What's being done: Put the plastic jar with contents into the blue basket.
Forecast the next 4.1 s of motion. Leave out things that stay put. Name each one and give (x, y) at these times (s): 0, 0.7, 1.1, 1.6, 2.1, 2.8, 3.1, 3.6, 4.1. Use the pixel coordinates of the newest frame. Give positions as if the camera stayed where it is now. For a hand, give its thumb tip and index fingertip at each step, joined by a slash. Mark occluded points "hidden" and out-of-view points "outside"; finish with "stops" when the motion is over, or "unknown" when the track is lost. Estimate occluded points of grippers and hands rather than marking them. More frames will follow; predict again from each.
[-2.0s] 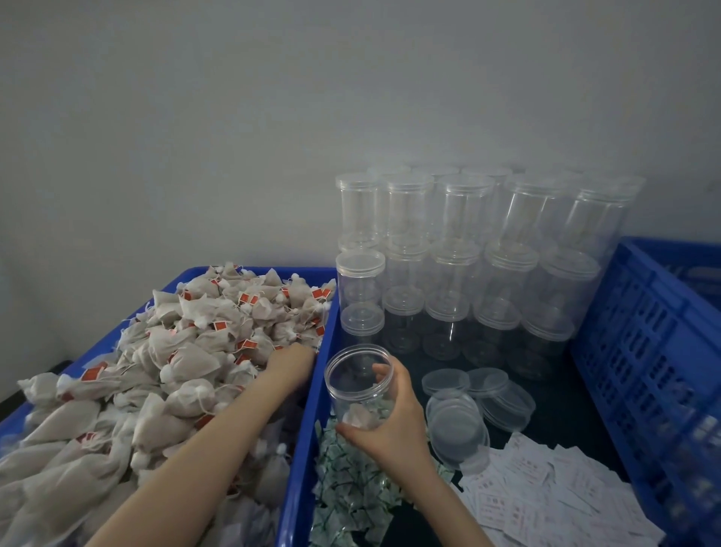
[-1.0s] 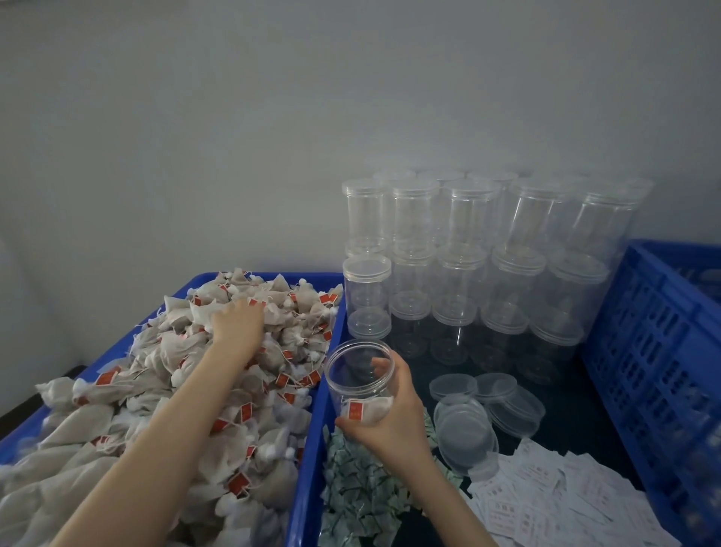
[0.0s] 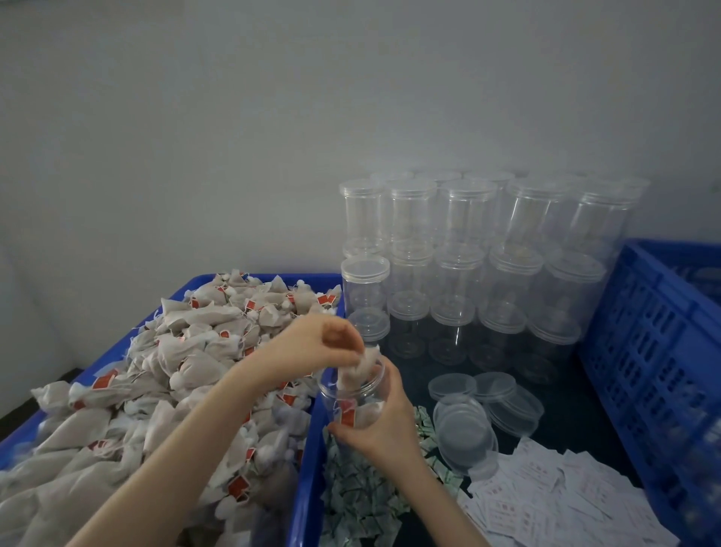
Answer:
clear plastic jar: (355, 397) (367, 392) (367, 392) (360, 392) (369, 390) (372, 392) (370, 396) (383, 416) (440, 393)
white cloth bag with red tag: (358, 370) (372, 412) (372, 414) (364, 412) hidden hidden hidden hidden hidden
white cloth bag with red tag: hidden hidden hidden (354, 336) (372, 406) (376, 407) (373, 411) (382, 430) hidden
white cloth bag with red tag: hidden hidden hidden hidden hidden (314, 321) (366, 348) (396, 408) (445, 392)
left hand: (361, 358)/(367, 353) (312, 372)/(313, 364) (309, 369)/(309, 368) (353, 333)/(353, 329) (313, 387)/(315, 380) (318, 299)/(315, 292) (374, 322)/(375, 313) (396, 386)/(400, 392) (374, 446)/(372, 429)
right hand: (325, 428)/(363, 354) (340, 428)/(376, 357) (337, 433)/(376, 357) (331, 427)/(367, 355) (339, 427)/(378, 357) (343, 427)/(382, 359) (341, 426)/(378, 357) (347, 440)/(392, 366) (403, 424)/(450, 359)

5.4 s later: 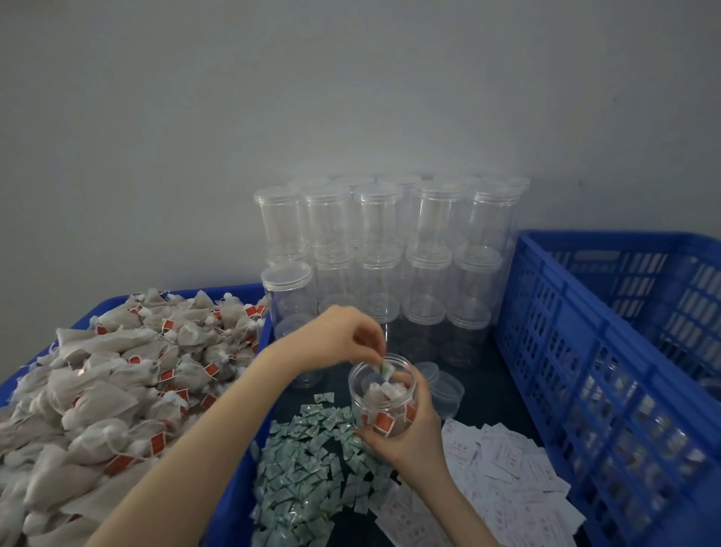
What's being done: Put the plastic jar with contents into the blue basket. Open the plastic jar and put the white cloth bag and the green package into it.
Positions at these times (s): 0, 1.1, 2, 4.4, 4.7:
clear plastic jar: (384, 400) (487, 385) (476, 395) hidden hidden
white cloth bag with red tag: (388, 397) (492, 380) (486, 398) hidden hidden
small green packet: (386, 370) (470, 378) hidden hidden hidden
white paper slip: hidden (452, 462) (483, 387) hidden hidden
left hand: (381, 364)/(385, 361) (465, 447)/(465, 438) (475, 384)/(475, 393) unknown
right hand: (352, 429)/(390, 366) (448, 412)/(504, 355) (438, 421)/(481, 363) unknown

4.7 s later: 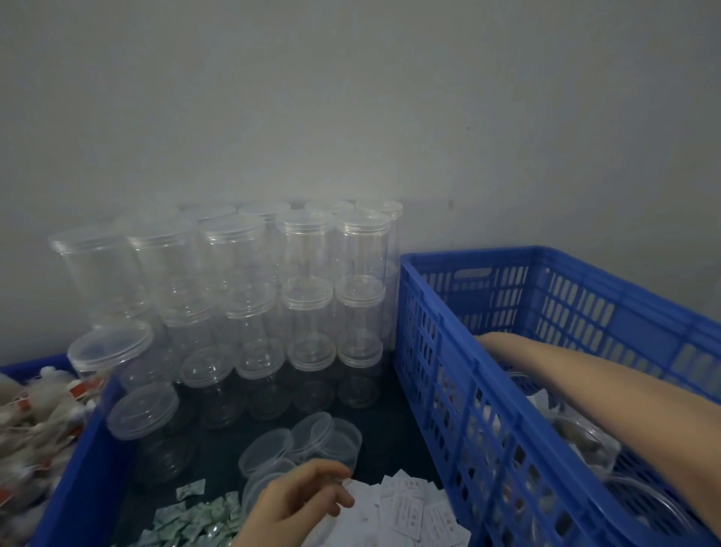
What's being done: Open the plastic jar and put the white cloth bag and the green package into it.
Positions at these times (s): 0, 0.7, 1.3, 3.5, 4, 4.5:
clear plastic jar: (364, 250) (364, 250) (365, 255) hidden (258, 496) (263, 494)
clear plastic lid: (365, 218) (365, 218) (365, 221) (243, 453) (250, 460) (258, 451)
left hand: (333, 491)/(346, 480) (298, 425)/(316, 414) (256, 405)/(274, 393) (272, 508)/(267, 394) (265, 519)/(282, 413) (290, 484)/(279, 414)
right hand: (455, 366)/(455, 373) (431, 236)/(429, 217) (340, 246)/(383, 219) unknown

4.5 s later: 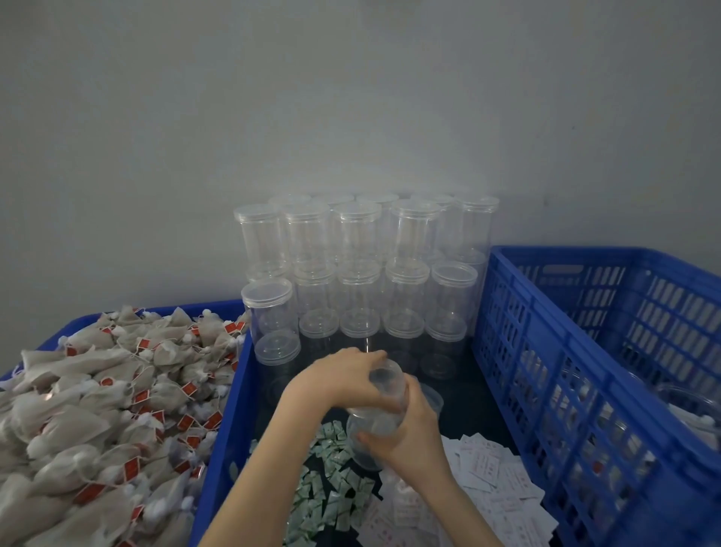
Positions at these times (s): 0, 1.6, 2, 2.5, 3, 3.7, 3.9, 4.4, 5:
clear plastic jar: (379, 413) (372, 412) (372, 412) (374, 411) (387, 410) (423, 394) (450, 386) (449, 389) (299, 408)
clear plastic lid: (380, 378) (371, 372) (375, 376) (378, 375) (391, 379) (366, 355) (399, 393) (397, 390) (393, 390)
left hand: (405, 403)/(390, 358) (404, 366)/(369, 322) (401, 402)/(389, 354) (401, 403)/(393, 350) (389, 424)/(409, 350) (389, 362)/(360, 328) (415, 411)/(387, 372) (414, 402)/(394, 377) (252, 346)/(242, 361)
right hand: (353, 428)/(375, 375) (342, 426)/(380, 375) (351, 429)/(384, 373) (353, 427)/(386, 372) (360, 422)/(393, 370) (389, 413)/(438, 368) (415, 405)/(465, 364) (416, 407)/(463, 365) (264, 447)/(306, 378)

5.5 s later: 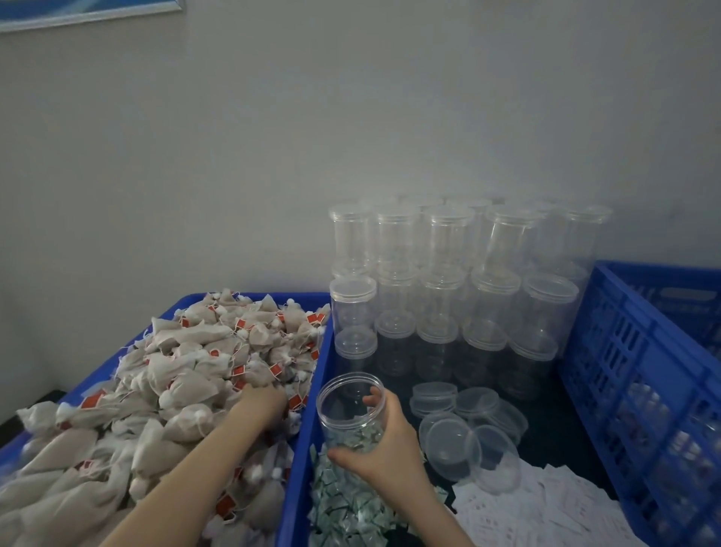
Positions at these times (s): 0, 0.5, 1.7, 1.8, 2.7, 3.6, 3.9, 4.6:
clear plastic jar: (353, 417) (342, 419) (344, 418) (343, 418) (336, 423) (351, 416) (351, 418) (341, 422)
white cloth bag with red tag: hidden (261, 369) (346, 448) (345, 447) (339, 453) (350, 467) (352, 467) (342, 472)
white cloth bag with red tag: hidden hidden hidden hidden (262, 350) (354, 438) (354, 440) (345, 442)
left hand: (279, 428)/(276, 416) (262, 387)/(265, 382) (261, 380)/(266, 371) (262, 373)/(265, 364) (268, 322)/(278, 312) (298, 370)/(299, 365) (309, 392)/(309, 382) (319, 333)/(326, 329)
right hand: (322, 456)/(361, 388) (315, 457)/(351, 387) (315, 456)/(352, 387) (316, 455)/(353, 386) (307, 461)/(343, 393) (322, 451)/(357, 385) (324, 450)/(359, 389) (317, 454)/(348, 391)

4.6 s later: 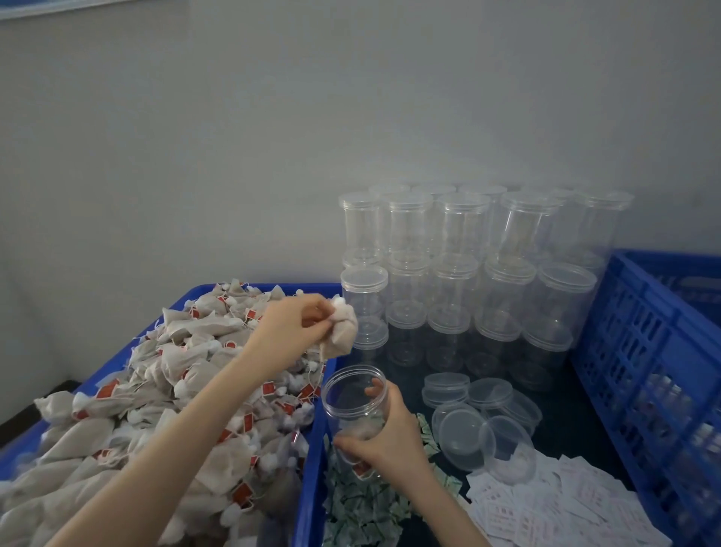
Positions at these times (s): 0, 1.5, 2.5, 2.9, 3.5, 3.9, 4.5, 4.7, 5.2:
clear plastic jar: (356, 412) (363, 404) (366, 411) (371, 405) (374, 393) (407, 400) (467, 411) (473, 426) (476, 442)
white cloth bag with red tag: (339, 328) (367, 415) hidden hidden hidden hidden hidden hidden hidden
white cloth bag with red tag: hidden (301, 315) (367, 422) (371, 416) (376, 407) hidden hidden hidden hidden
white cloth bag with red tag: hidden hidden hidden hidden (358, 332) (406, 397) (468, 409) (474, 423) (477, 439)
left hand: (333, 323)/(340, 319) (306, 300)/(306, 299) (350, 338)/(360, 345) (304, 351)/(304, 338) (357, 314)/(365, 314) (403, 387)/(409, 394) (383, 423)/(386, 413) (403, 470)/(402, 461) (402, 460)/(412, 454)
right hand: (333, 444)/(361, 382) (340, 440)/(368, 379) (339, 446)/(370, 385) (344, 439)/(376, 380) (348, 423)/(380, 365) (370, 420)/(404, 366) (428, 439)/(472, 388) (435, 458)/(477, 403) (437, 480)/(481, 419)

